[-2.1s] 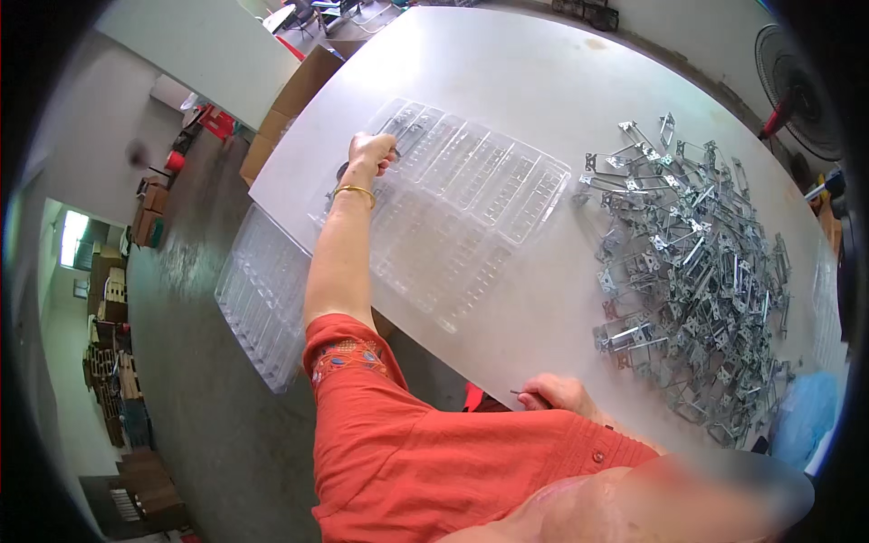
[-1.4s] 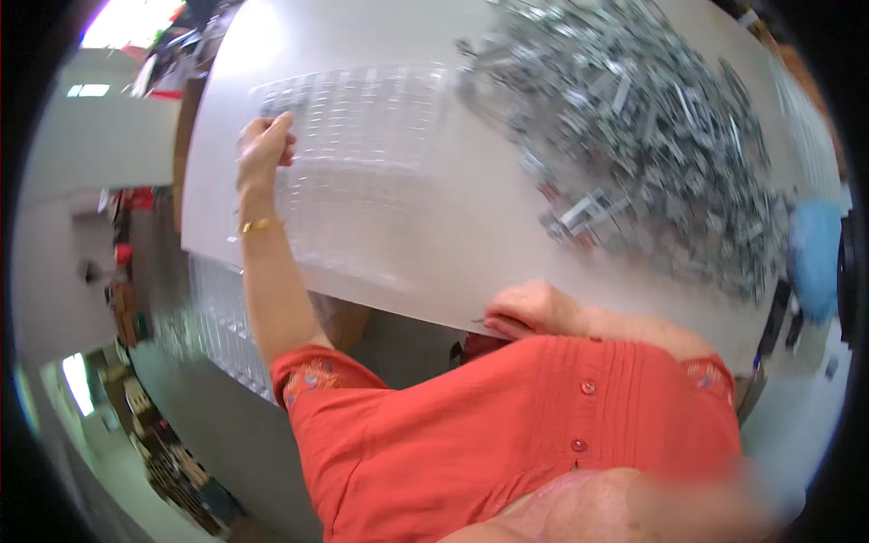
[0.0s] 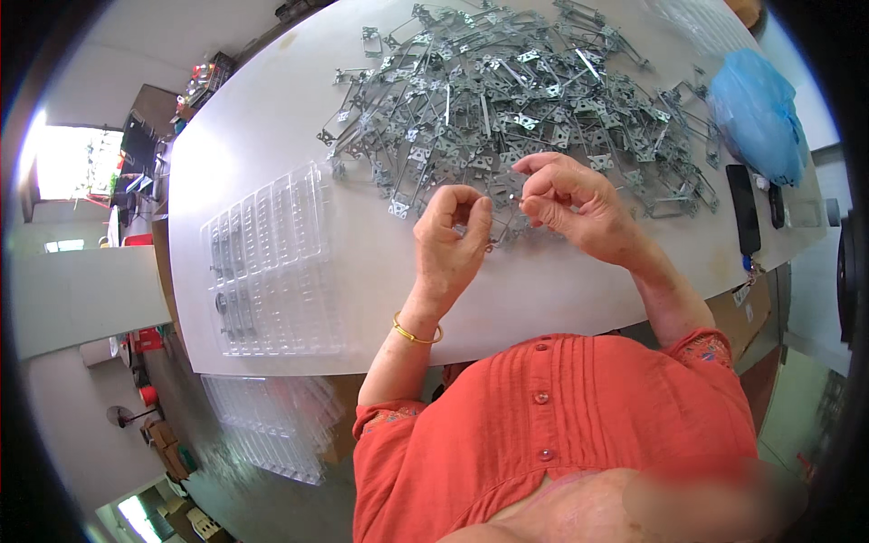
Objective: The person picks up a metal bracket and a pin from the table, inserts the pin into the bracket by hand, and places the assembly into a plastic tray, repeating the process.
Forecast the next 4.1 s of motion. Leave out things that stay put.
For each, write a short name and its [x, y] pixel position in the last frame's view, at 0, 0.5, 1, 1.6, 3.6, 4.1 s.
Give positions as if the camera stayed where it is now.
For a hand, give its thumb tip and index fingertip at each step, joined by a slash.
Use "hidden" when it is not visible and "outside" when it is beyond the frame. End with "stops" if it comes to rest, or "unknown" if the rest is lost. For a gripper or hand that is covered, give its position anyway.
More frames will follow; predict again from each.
thin metal pin: [520, 202] [495, 195] [509, 187] [503, 208] [503, 203] hidden
metal bracket with hinged plates: [478, 228] [484, 225] [471, 237] [479, 225] [485, 223] [502, 242]
left hand: [485, 203]/[479, 200] [470, 210]/[479, 215] [458, 204]/[475, 227] [469, 210]/[484, 226] [487, 236]/[480, 241] [506, 253]/[491, 260]
right hand: [532, 205]/[529, 203] [505, 198]/[505, 199] [516, 195]/[515, 192] [512, 202]/[516, 200] [509, 203]/[501, 206] [512, 214]/[516, 225]

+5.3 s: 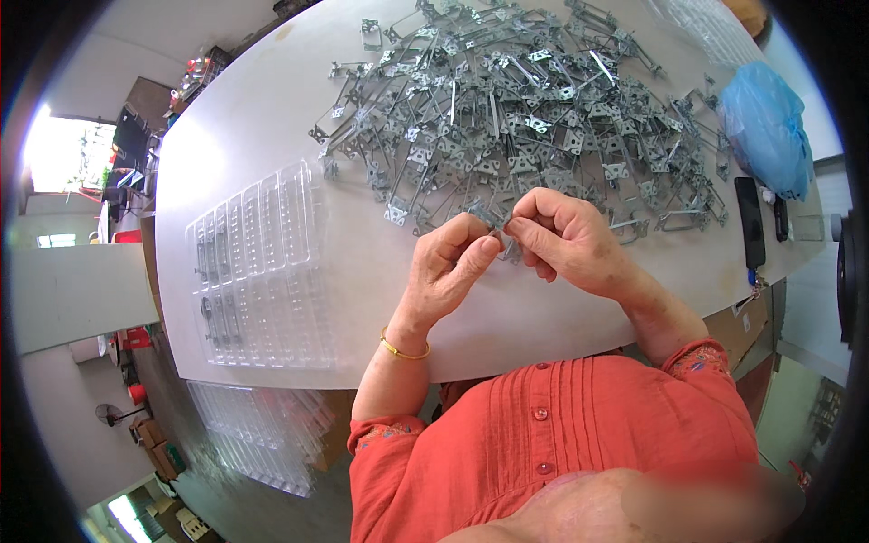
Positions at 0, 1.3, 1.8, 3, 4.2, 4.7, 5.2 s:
thin metal pin: [505, 224] [522, 200] [501, 224] [526, 204] [512, 222] [522, 216] [498, 224]
metal bracket with hinged plates: [490, 235] [469, 233] [482, 229] [517, 256] [492, 260] [497, 273] [475, 235]
left hand: [491, 240]/[485, 255] [478, 246]/[480, 198] [485, 241]/[495, 216] [520, 275]/[519, 240] [507, 271]/[509, 242] [512, 299]/[517, 266] [459, 233]/[490, 231]
right hand: [517, 227]/[517, 235] [532, 203]/[528, 200] [520, 234]/[517, 227] [530, 223]/[523, 210] [523, 221]/[514, 234] [526, 225]/[528, 235] [520, 233]/[515, 234]

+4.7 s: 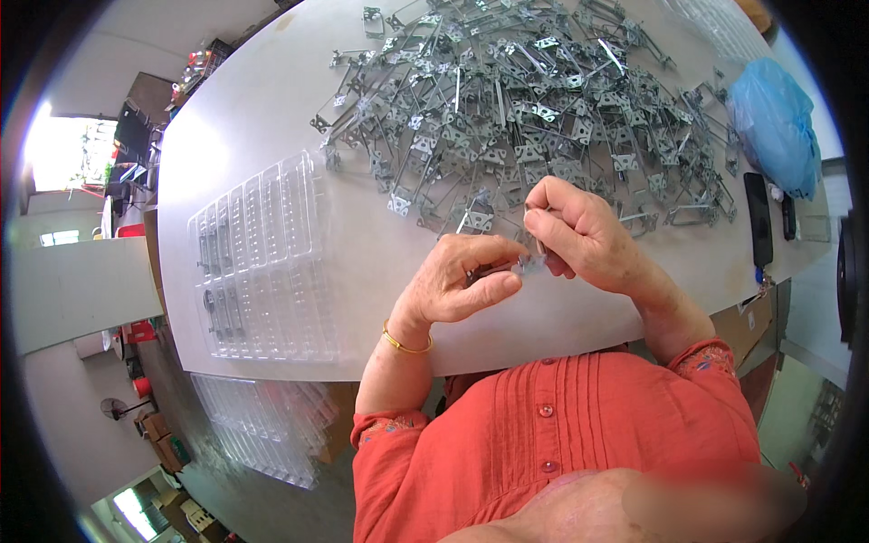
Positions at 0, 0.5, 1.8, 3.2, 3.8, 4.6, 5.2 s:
thin metal pin: [528, 208] [504, 216] [537, 189] hidden [488, 260] [486, 274] [476, 358]
metal bracket with hinged plates: [502, 266] [480, 227] [511, 217] [279, 277] [242, 317] [238, 306] [240, 315]
left hand: [518, 293]/[523, 259] [463, 225]/[495, 222] [534, 234]/[514, 199] [286, 298]/[282, 297] [241, 324]/[243, 326] [246, 320]/[245, 320] [451, 260]/[432, 241]
right hand: [532, 217]/[535, 227] [526, 225]/[521, 226] [547, 195]/[539, 197] [531, 209]/[521, 210] [499, 257]/[495, 257] [497, 271]/[497, 269] [493, 350]/[491, 343]

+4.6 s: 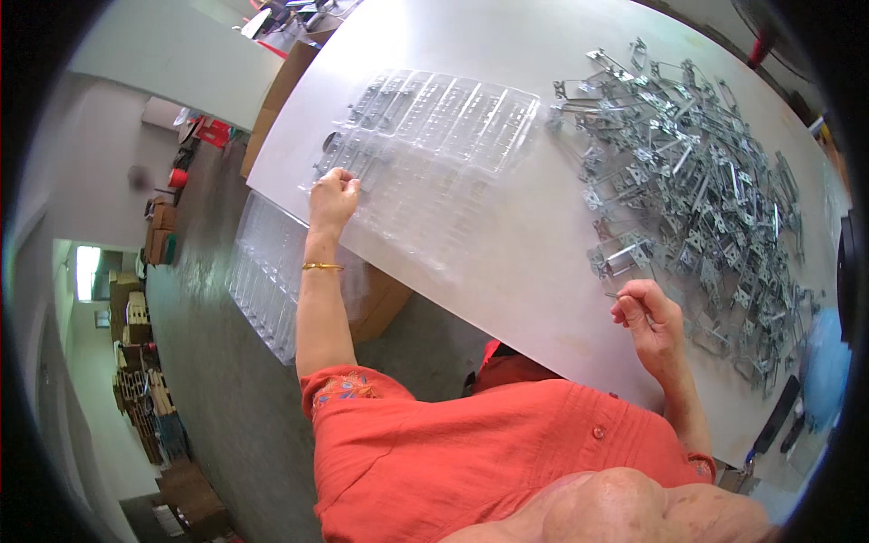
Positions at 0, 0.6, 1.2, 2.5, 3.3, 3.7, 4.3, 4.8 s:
thin metal pin: [612, 296] [567, 353] [593, 349] [683, 275] [652, 276] [666, 277] [706, 257] [713, 257]
metal bracket with hinged plates: [622, 259] [622, 259] [634, 246] [642, 248] [659, 251] [674, 218] [688, 257] [681, 265]
left hand: [356, 181]/[353, 181] [595, 266]/[595, 241] [615, 252]/[606, 248] [618, 255]/[614, 253] [638, 251]/[636, 247] [649, 220]/[643, 218] [670, 265]/[667, 234] [668, 272]/[671, 247]
right hand: [622, 300]/[622, 298] [584, 355]/[586, 349] [606, 356]/[607, 349] [691, 287]/[689, 286] [657, 284]/[657, 277] [669, 287]/[668, 282] [712, 273]/[705, 265] [716, 276]/[717, 270]

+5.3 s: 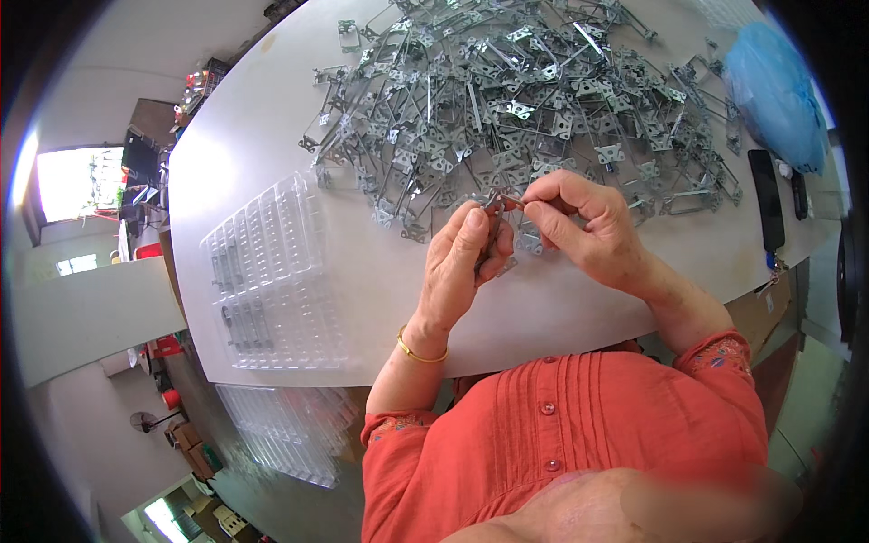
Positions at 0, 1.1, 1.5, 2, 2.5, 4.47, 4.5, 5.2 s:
thin metal pin: [513, 200] [512, 224] [547, 185] [513, 208] [512, 216] [518, 231] stops
metal bracket with hinged plates: [490, 224] [504, 241] [528, 240] [484, 228] [485, 234] [501, 241] [503, 237] [506, 272]
left hand: [470, 207]/[511, 204] [518, 244]/[509, 207] [530, 261]/[527, 229] [462, 216]/[503, 212] [480, 229]/[501, 217] [494, 238]/[516, 227] [501, 242]/[519, 229] [513, 285]/[516, 259]
right hand: [535, 210]/[530, 206] [527, 227]/[517, 216] [549, 204]/[548, 197] [533, 222]/[526, 214] [531, 226]/[526, 217] [536, 225]/[527, 203] [536, 224]/[526, 202] [518, 233]/[515, 241]

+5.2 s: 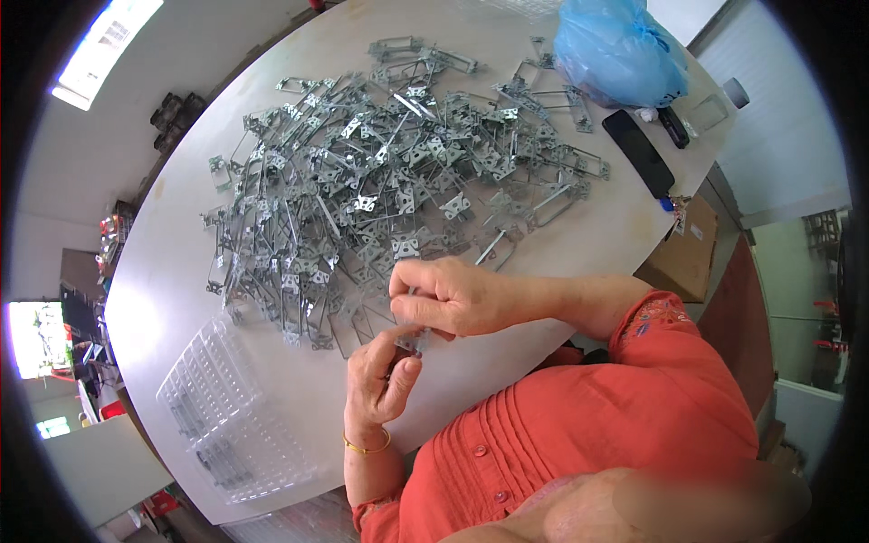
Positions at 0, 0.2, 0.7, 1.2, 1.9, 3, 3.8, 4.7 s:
thin metal pin: [395, 307] [394, 307] [391, 307] [395, 292] [390, 272] [391, 318] [383, 334] [389, 302]
metal bracket with hinged plates: [406, 346] [407, 330] [382, 319] [384, 320] [360, 341] [383, 347] [378, 353] [372, 341]
left hand: [414, 356]/[414, 331] [402, 341]/[418, 319] [368, 324]/[393, 314] [366, 319]/[387, 303] [367, 359]/[339, 284] [383, 342]/[380, 304] [407, 340]/[386, 318] [356, 330]/[380, 304]
right hand: [400, 311]/[403, 317] [406, 265]/[412, 269] [404, 313]/[407, 314] [413, 298]/[417, 296] [407, 275]/[404, 280] [412, 324]/[402, 308] [403, 337]/[400, 330] [409, 306]/[398, 302]

